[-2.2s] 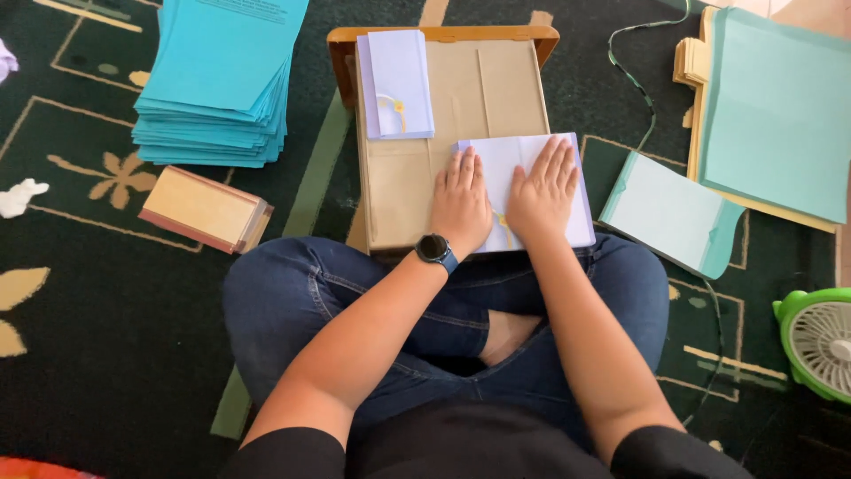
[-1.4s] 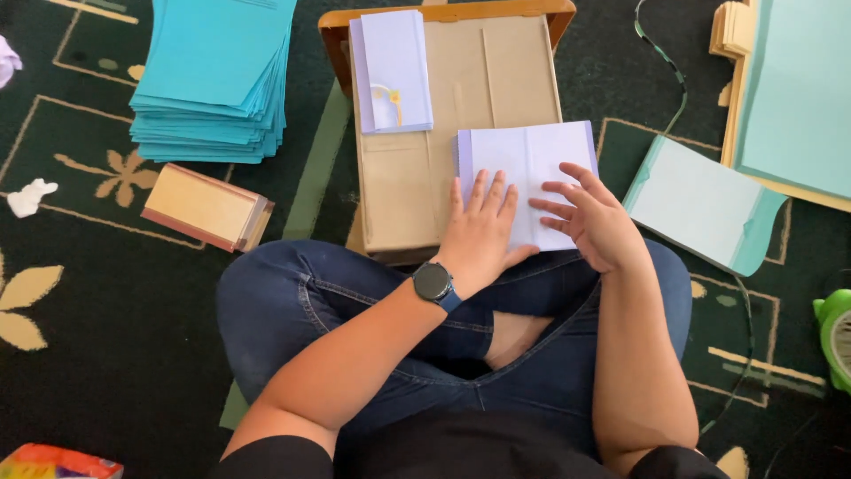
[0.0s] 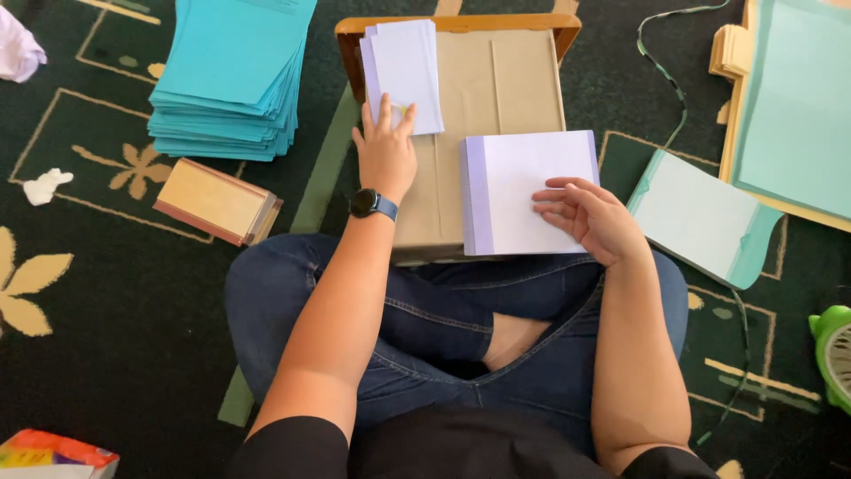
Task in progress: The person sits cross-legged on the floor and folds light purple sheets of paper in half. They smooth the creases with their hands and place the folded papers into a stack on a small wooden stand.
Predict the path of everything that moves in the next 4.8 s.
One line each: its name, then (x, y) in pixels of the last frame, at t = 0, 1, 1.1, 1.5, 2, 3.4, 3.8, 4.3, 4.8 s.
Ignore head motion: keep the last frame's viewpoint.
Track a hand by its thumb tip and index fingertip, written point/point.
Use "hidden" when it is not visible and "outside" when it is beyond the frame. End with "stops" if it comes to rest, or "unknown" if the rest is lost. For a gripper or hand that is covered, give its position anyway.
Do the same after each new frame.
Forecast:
light purple paper sheet: (535, 192) (536, 190) (539, 189) (545, 185) (524, 179) (508, 190) stops
left hand: (405, 140)/(413, 108) (511, 200)/(523, 155) (532, 214)/(537, 169) (538, 215)/(537, 193) (534, 180)/(534, 176) (513, 201)/(513, 166) (507, 199)/(511, 166) (506, 198)/(510, 165) (501, 195)/(502, 162)
right hand: (568, 187)/(546, 183) (601, 192)/(611, 198) (593, 196)/(607, 198) (616, 175)/(599, 179) (560, 189)/(550, 181) (536, 196)/(527, 194) (545, 202)/(527, 169) (538, 199)/(524, 163) (524, 183)/(523, 150)

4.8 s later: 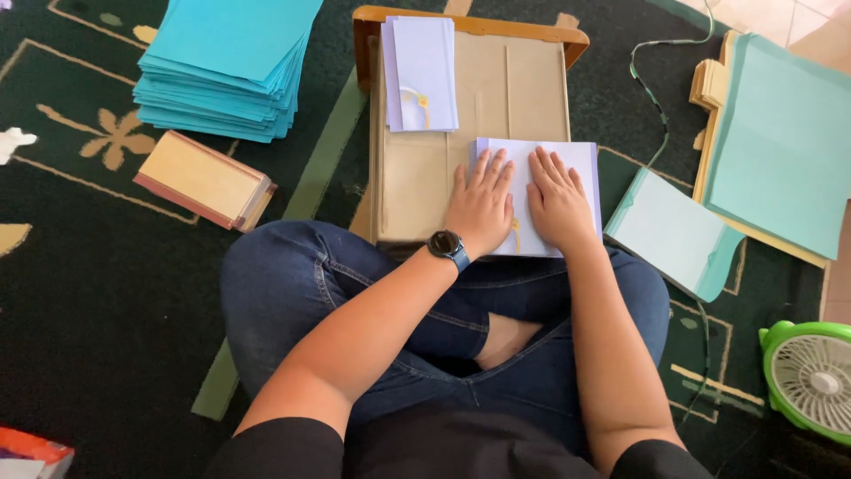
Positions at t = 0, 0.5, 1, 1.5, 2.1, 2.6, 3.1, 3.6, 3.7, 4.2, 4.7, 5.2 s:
light purple paper sheet: (513, 196) (513, 196) (511, 196) (511, 197) (513, 197) (512, 197) (513, 198) (514, 192) (514, 193) (514, 190) (490, 140) (426, 74)
left hand: (509, 199)/(512, 167) (507, 199)/(513, 166) (505, 198)/(510, 166) (505, 198)/(507, 165) (502, 198)/(495, 159) (501, 198)/(495, 160) (501, 196)/(496, 158) (539, 270)/(564, 221) (533, 266)/(559, 235) (526, 246)/(570, 225) (480, 150)/(501, 133) (435, 119)/(442, 107)
right hand: (530, 189)/(530, 157) (520, 190)/(531, 159) (516, 194)/(530, 159) (513, 189)/(529, 154) (509, 184)/(529, 150) (513, 176)/(530, 144) (535, 173)/(558, 143) (587, 179)/(613, 161) (588, 181)/(613, 164) (587, 179)/(613, 166) (579, 183)/(612, 166) (582, 179)/(603, 166)

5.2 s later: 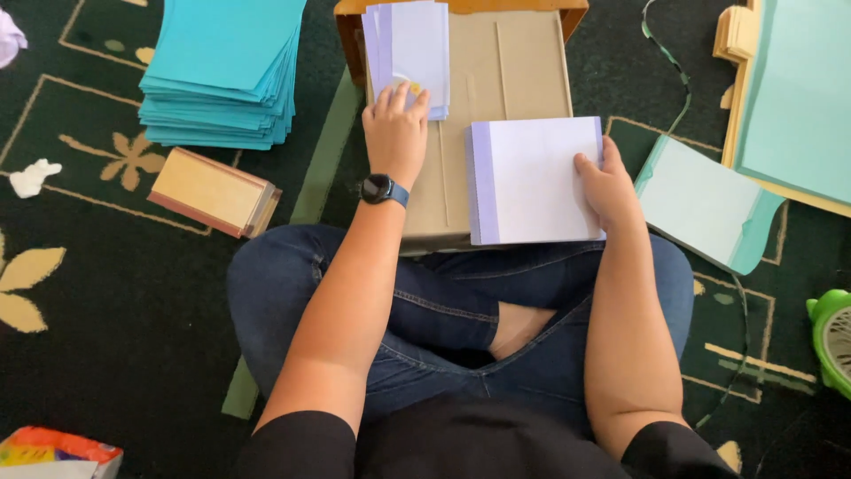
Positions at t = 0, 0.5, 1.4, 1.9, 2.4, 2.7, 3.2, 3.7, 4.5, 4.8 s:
light purple paper sheet: (540, 180) (540, 180) (545, 171) (538, 169) (518, 176) stops
left hand: (421, 108)/(427, 94) (448, 127)/(443, 107) (552, 172)/(557, 175) (540, 170)/(549, 163) (500, 167)/(503, 110) (517, 180)/(519, 149) (512, 178)/(511, 143) stops
right hand: (581, 155)/(605, 138) (582, 152)/(602, 141) (609, 162)/(576, 174) (612, 149)/(594, 147) (541, 186)/(534, 174) (554, 173)/(543, 160) (544, 168)/(536, 146) (546, 165)/(537, 138) (547, 165)/(537, 130) (550, 165)/(538, 129)

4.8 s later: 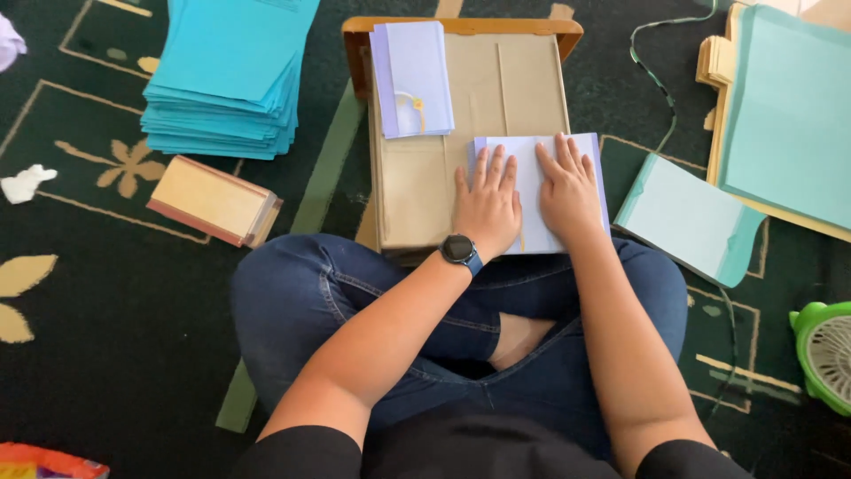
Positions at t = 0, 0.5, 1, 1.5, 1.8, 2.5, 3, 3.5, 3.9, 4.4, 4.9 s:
light purple paper sheet: (515, 194) (516, 193) (517, 192) (513, 195) (507, 193) (507, 142) (445, 42) (412, 72) stops
left hand: (516, 193)/(513, 159) (515, 193)/(513, 158) (515, 194)/(513, 157) (486, 187)/(465, 176) (484, 183)/(466, 175) (482, 155)/(473, 152) (388, 108)/(366, 79) (406, 113)/(380, 83) (551, 199)/(543, 164) (544, 205)/(546, 185) (573, 186)/(559, 184)
right hand: (549, 180)/(537, 146) (545, 196)/(541, 163) (541, 175)/(551, 140) (546, 188)/(544, 177) (544, 185)/(540, 177) (535, 191)/(529, 202) (465, 110)/(480, 129) (516, 115)/(518, 115) (614, 204)/(620, 193) (613, 201)/(609, 187) (601, 215)/(600, 182)

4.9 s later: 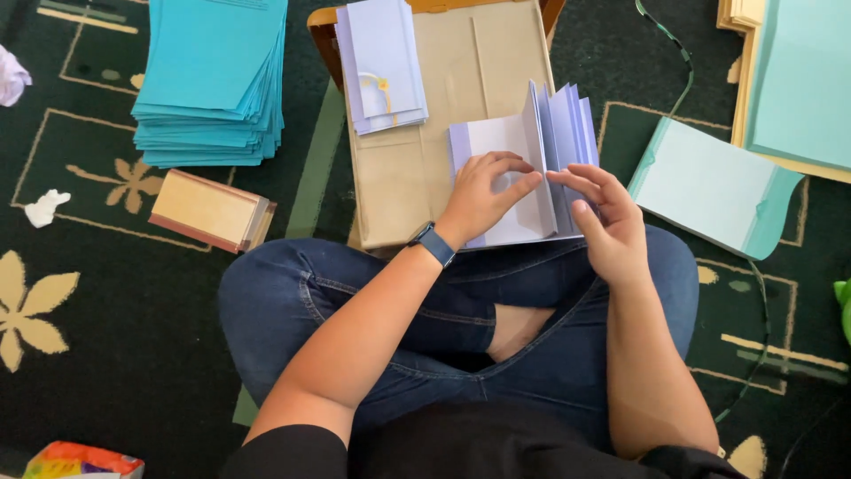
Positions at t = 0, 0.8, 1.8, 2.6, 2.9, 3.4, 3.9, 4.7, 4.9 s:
light purple paper sheet: (519, 176) (530, 177) (511, 174) stops
left hand: (542, 175)/(534, 172) (532, 173)/(530, 173) (510, 184)/(522, 175) (502, 187)/(498, 148) (512, 195)/(514, 155) (510, 195)/(507, 152) (507, 192)/(500, 147) (486, 182)/(477, 143) (483, 182)/(476, 142)
right hand: (573, 205)/(571, 169) (615, 188)/(595, 167) (610, 182)/(606, 173) (536, 206)/(530, 205) (536, 209)/(534, 192) (532, 195)/(524, 159) (522, 173)/(520, 139) (496, 172)/(510, 130) (499, 198)/(512, 154)

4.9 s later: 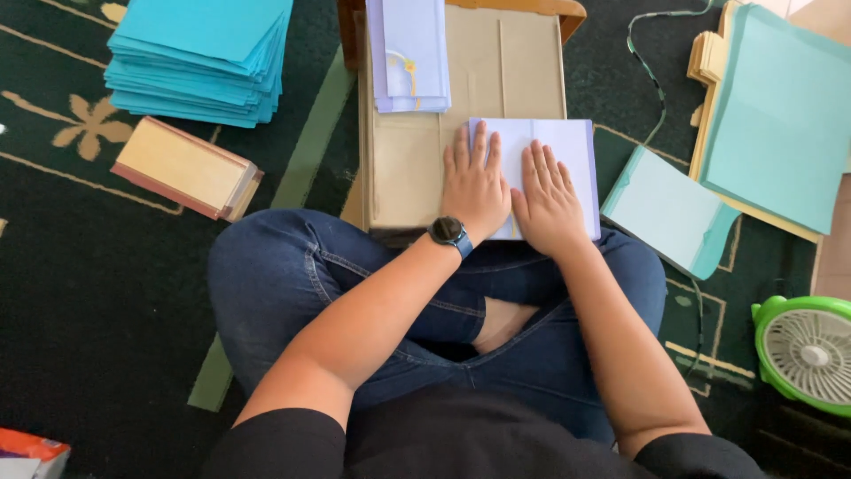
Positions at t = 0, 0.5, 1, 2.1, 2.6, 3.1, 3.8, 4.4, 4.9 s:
right hand: (512, 193)/(527, 154) (504, 173)/(518, 134) (499, 161)/(517, 122) (498, 180)/(513, 143) (494, 162)/(508, 124) (498, 153)/(513, 118) (501, 150)/(511, 112) (492, 151)/(502, 113) (497, 93)/(505, 56)

